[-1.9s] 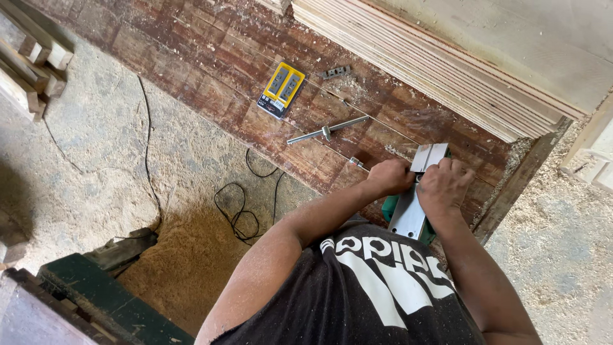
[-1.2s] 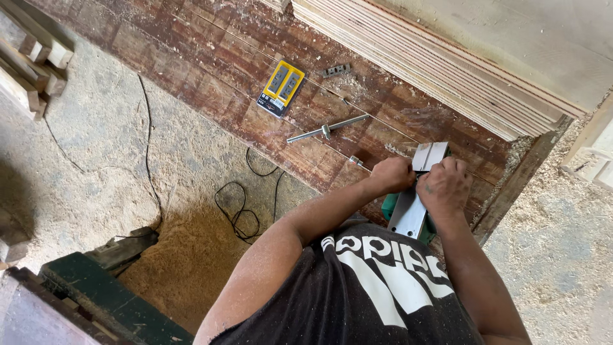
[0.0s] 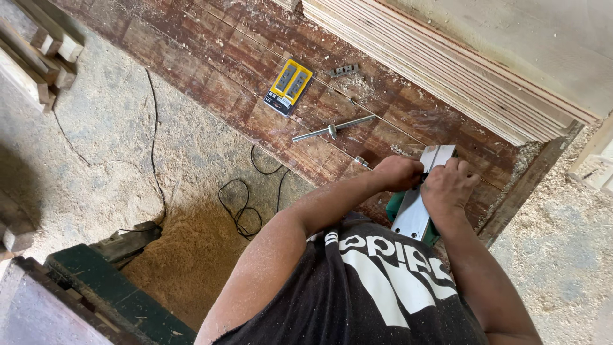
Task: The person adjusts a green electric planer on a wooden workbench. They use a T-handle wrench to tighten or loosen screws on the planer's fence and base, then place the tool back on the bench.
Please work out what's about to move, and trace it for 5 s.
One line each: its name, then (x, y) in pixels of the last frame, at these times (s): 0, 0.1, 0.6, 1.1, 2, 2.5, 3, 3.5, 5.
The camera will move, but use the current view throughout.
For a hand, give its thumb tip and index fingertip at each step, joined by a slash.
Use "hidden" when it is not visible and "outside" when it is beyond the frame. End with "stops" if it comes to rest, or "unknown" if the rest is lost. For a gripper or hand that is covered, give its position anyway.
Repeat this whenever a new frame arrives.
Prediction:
green electric planer: (420, 196) (421, 196) (423, 195) (423, 194) (422, 195) (433, 188) (433, 188) (433, 188) (422, 203)
steel T-handle wrench: (333, 128) (333, 128) (333, 128) (332, 129) (331, 139) (331, 139) (343, 158) (384, 179) (360, 172)
small steel socket: (361, 161) (361, 161) (361, 161) (361, 161) (380, 176) (392, 186) (386, 194) (391, 195) hidden
left hand: (424, 177)/(422, 175) (423, 177)/(422, 174) (367, 151)/(365, 150) (339, 139)/(339, 123) (366, 174)/(372, 156) (381, 195)/(383, 168) (348, 168)/(348, 156) (390, 183)/(391, 188) (368, 179)/(361, 165)
right hand: (432, 180)/(442, 177) (433, 180)/(442, 178) (453, 181)/(460, 182) (453, 179)/(461, 178) (453, 180)/(461, 178) (393, 193)/(390, 186) (386, 200)/(386, 194) (390, 204)/(396, 196) (445, 190)/(456, 181)

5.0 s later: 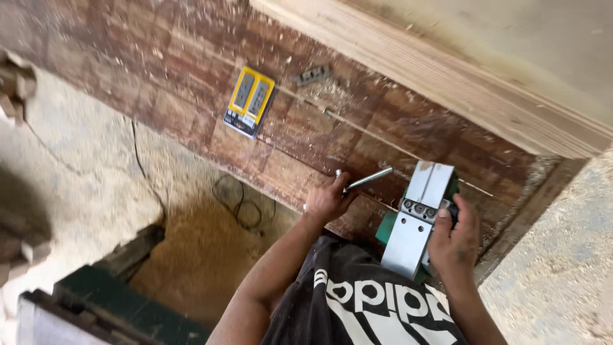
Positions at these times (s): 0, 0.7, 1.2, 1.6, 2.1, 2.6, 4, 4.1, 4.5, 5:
green electric planer: (419, 220) (417, 213) (414, 208) (412, 205) (412, 207) (410, 204) (410, 204) (409, 205) stops
steel T-handle wrench: (347, 189) (346, 180) (382, 174) (384, 173) (397, 183) (416, 199) (400, 198) (398, 193) (405, 186) (409, 189)
small steel socket: hidden hidden (392, 183) (393, 179) (407, 186) hidden hidden hidden hidden hidden
left hand: (357, 192)/(348, 175) (349, 182)/(344, 170) (389, 177)/(385, 178) (392, 176)/(387, 175) (407, 188)/(409, 172) (414, 199)/(421, 193) (397, 196)/(413, 189) (398, 192)/(412, 187) (416, 183)/(417, 180) (420, 191)/(419, 181)
right hand: (443, 211)/(456, 196) (444, 207)/(462, 192) (444, 203)/(457, 183) (444, 198)/(457, 179) (441, 197)/(457, 182) (436, 197)/(451, 182) (438, 189)/(457, 181) (438, 191)/(455, 182) (414, 210)/(448, 175) (405, 208)/(453, 182)

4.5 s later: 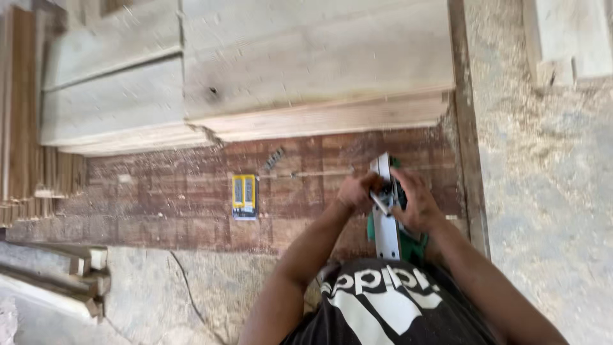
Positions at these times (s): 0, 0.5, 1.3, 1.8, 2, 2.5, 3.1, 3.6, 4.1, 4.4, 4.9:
steel T-handle wrench: (369, 193) (375, 194) (361, 203) (366, 197) (366, 195) (363, 200) (353, 189) (363, 200) (354, 195) (366, 199) (370, 199)
small steel socket: hidden hidden (373, 199) hidden hidden hidden (361, 192) (366, 193) (371, 195) hidden hidden
left hand: (381, 188)/(379, 186) (389, 193)/(384, 187) (367, 205)/(372, 197) (383, 191)/(377, 189) (381, 192)/(379, 189) (371, 186)/(371, 199) (364, 198)/(364, 189) (368, 205)/(377, 193) (368, 190)/(369, 191) (375, 203)/(384, 196) (380, 191)/(378, 196)
right hand: (391, 207)/(393, 169) (383, 210)/(403, 173) (399, 184)/(402, 173) (386, 213)/(391, 175) (377, 228)/(394, 177) (401, 183)/(399, 170) (405, 183)/(406, 171) stops

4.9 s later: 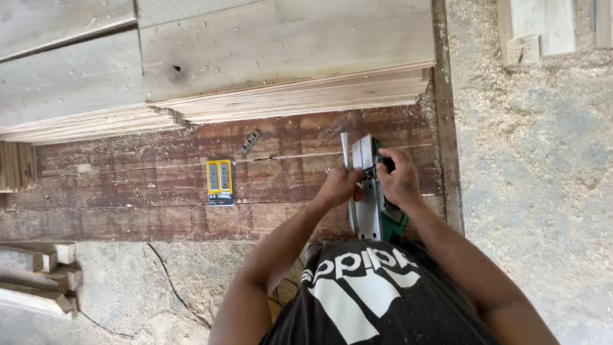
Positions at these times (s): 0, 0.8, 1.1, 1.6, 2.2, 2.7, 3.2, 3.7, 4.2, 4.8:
steel T-handle wrench: (350, 180) (354, 176) (351, 178) (305, 179) (309, 189) (309, 191) (309, 191) (308, 190) (315, 190) (295, 175)
small steel socket: hidden hidden hidden hidden (305, 176) (306, 177) (306, 177) (305, 176) (332, 188) (362, 184)
left hand: (360, 172)/(357, 176) (359, 183)/(370, 175) (355, 161)/(360, 169) (312, 176)/(312, 166) (319, 188)/(309, 168) (361, 178)/(361, 172) (360, 178)/(357, 174) (324, 195)/(311, 169) (323, 181)/(326, 177) (304, 171)/(298, 171)
right hand: (380, 164)/(383, 152) (380, 165)/(384, 153) (382, 165)/(384, 153) (374, 170)/(381, 171) (377, 173)/(379, 173) (375, 172)/(379, 168) (378, 174)/(379, 172) (374, 176)/(372, 171) (341, 197)/(338, 173) (368, 197)/(376, 190)

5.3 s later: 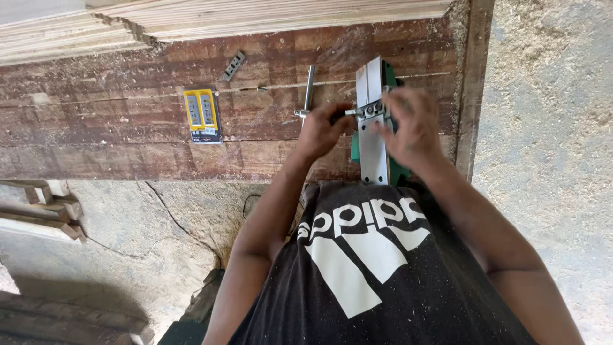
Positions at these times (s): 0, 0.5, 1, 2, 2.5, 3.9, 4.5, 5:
small steel socket: (352, 112) (365, 111) (366, 109) (364, 109) hidden hidden hidden hidden
left hand: (354, 119)/(355, 105) (363, 116)/(365, 106) (375, 111)/(361, 101) (370, 108)/(358, 97) (367, 105)/(355, 110) (347, 96)/(347, 103) (356, 104)/(348, 126) (354, 104)/(351, 102)
right hand: (373, 126)/(386, 100) (390, 96)/(393, 81) stops

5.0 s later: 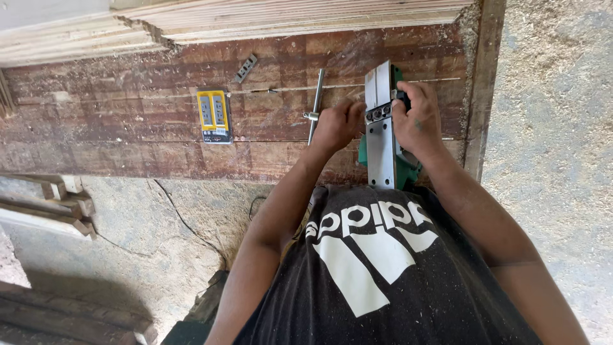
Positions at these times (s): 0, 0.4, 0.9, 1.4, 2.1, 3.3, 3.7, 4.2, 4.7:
left hand: (363, 107)/(360, 106) (382, 121)/(387, 107) (388, 110)/(376, 108) (389, 107)/(374, 107) (353, 119)/(361, 118) (383, 113)/(377, 111) (382, 111)/(375, 111) (383, 104)/(373, 111) (383, 111)/(373, 109)

